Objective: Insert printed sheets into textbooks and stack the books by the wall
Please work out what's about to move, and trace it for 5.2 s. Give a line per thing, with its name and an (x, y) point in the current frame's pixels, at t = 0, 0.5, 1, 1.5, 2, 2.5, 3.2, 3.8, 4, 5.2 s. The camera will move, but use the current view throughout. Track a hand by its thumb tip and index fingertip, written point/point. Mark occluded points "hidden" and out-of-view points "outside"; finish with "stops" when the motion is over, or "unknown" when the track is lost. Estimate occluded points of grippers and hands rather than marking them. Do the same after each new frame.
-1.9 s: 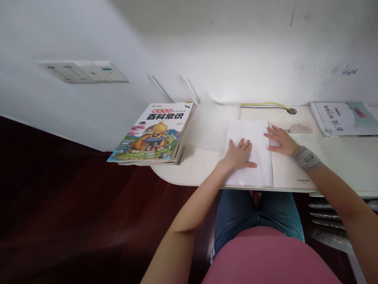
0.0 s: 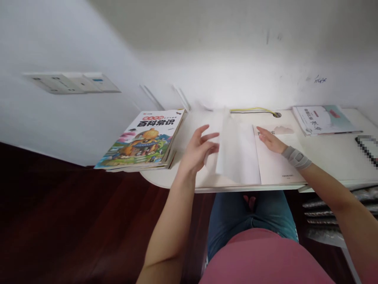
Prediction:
pink history textbook: (260, 154) (284, 152) (282, 154) (264, 154) (265, 153) (266, 157) stops
clear plastic book cover: (258, 154) (283, 152) (284, 155) (265, 154) stops
left hand: (217, 145)/(212, 126) (302, 142)/(296, 127) (267, 152)/(263, 141) (260, 169)/(250, 163) (260, 142)/(258, 134) (240, 130)/(238, 133) (249, 134)/(247, 127) (258, 141)/(256, 133) (252, 139)/(250, 133) (239, 132)/(237, 134)
right hand: (260, 137)/(255, 128) (315, 133)/(299, 136) (301, 149)/(303, 146) (286, 147)/(283, 140) (267, 148)/(266, 140) (293, 133)/(294, 135) (288, 131)/(288, 127) (260, 142)/(261, 136) (276, 142)/(277, 134) (268, 133)/(266, 136)

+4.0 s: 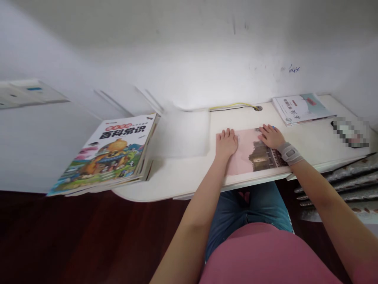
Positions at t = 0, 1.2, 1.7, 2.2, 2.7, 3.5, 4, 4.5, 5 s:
left hand: (235, 136)/(232, 130) (219, 131)/(217, 133) (240, 122)/(241, 126) (240, 130)/(233, 130) (241, 136)/(239, 130) (227, 132)/(223, 133) (213, 142)/(209, 136) (208, 159)/(209, 160) (221, 154)/(221, 146)
right hand: (259, 136)/(259, 128) (249, 128)/(249, 131) (250, 121)/(251, 125) (258, 124)/(263, 123) (246, 138)/(245, 130) (260, 136)/(263, 126) (260, 136)/(263, 125) (260, 138)/(263, 127) (266, 130)/(268, 118)

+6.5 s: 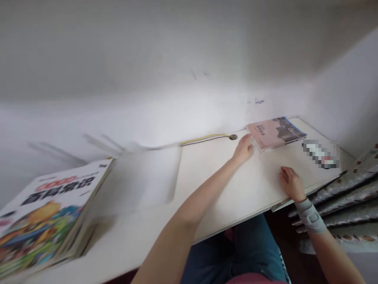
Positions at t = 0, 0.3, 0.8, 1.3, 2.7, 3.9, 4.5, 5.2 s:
clear plastic book cover: (141, 180) (141, 180) (142, 182) (179, 134) (212, 181) stops
children's encyclopedia with cartoon cover and white back: (44, 215) (44, 215) (44, 215) (44, 215) (39, 222) (10, 186) (187, 185) (192, 189)
left hand: (248, 152)/(255, 144) (177, 192)/(183, 182) (163, 205)/(167, 204) (171, 213)/(171, 191) (66, 244)/(58, 238) outside (152, 206)/(157, 192) (155, 211)/(155, 204)
right hand: (282, 174)/(280, 169) (252, 176)/(250, 171) (201, 200)/(200, 198) (189, 192)/(192, 173) (249, 197)/(247, 184) (250, 196)/(247, 185) (250, 197)/(248, 185) (253, 198)/(250, 186)

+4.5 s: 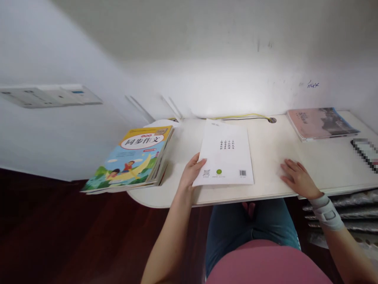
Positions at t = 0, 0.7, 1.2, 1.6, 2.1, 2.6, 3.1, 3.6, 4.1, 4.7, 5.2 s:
children's encyclopedia with cartoon cover and white back: (226, 153) (227, 158) (226, 158) (226, 159) (240, 157) (244, 157) stops
left hand: (208, 160)/(207, 152) (206, 166)/(204, 161) (203, 165)/(203, 157) (195, 163)/(204, 152) (278, 179)/(276, 161) (282, 175)/(278, 164) (284, 173)/(280, 162) (286, 175)/(281, 164) (276, 166)/(275, 157) (278, 167)/(276, 150) (280, 166)/(279, 151)
right hand: (283, 177)/(281, 166) (286, 179)/(283, 168) (286, 179)/(283, 168) (286, 179)/(283, 168) (284, 169)/(287, 159) (288, 168)/(286, 160) (288, 168)/(286, 160) (287, 168)/(286, 159) (283, 170)/(281, 162) stops

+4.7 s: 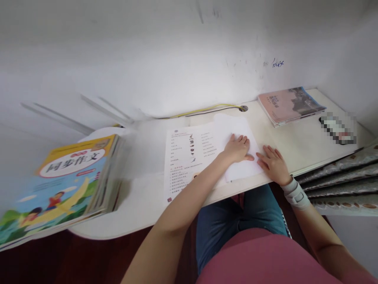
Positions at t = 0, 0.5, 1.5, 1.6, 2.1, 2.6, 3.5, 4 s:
children's encyclopedia with cartoon cover and white back: (214, 156) (215, 156) (213, 157) (213, 157) (215, 156) (216, 157) (220, 156) (225, 151)
left hand: (254, 159)/(251, 140) (256, 157)/(254, 141) (247, 165)/(243, 149) (247, 165)/(244, 149) (250, 162)/(248, 147) (252, 161)/(251, 147) (256, 161)/(255, 146) (258, 159)/(256, 145)
right hand: (259, 162)/(257, 154) (260, 162)/(257, 154) (260, 162)/(257, 155) (260, 162)/(258, 154) (266, 158)/(262, 150) stops

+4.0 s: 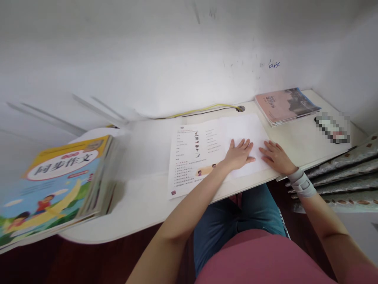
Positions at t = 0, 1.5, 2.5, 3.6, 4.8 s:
left hand: (255, 159)/(253, 145) (251, 154)/(248, 138) (184, 148)/(181, 142) (172, 183)/(177, 175) (203, 166)/(193, 161)
right hand: (264, 158)/(259, 149) (264, 158)/(261, 149) (242, 161)/(239, 151) (195, 199)/(195, 186) (205, 170)/(202, 169)

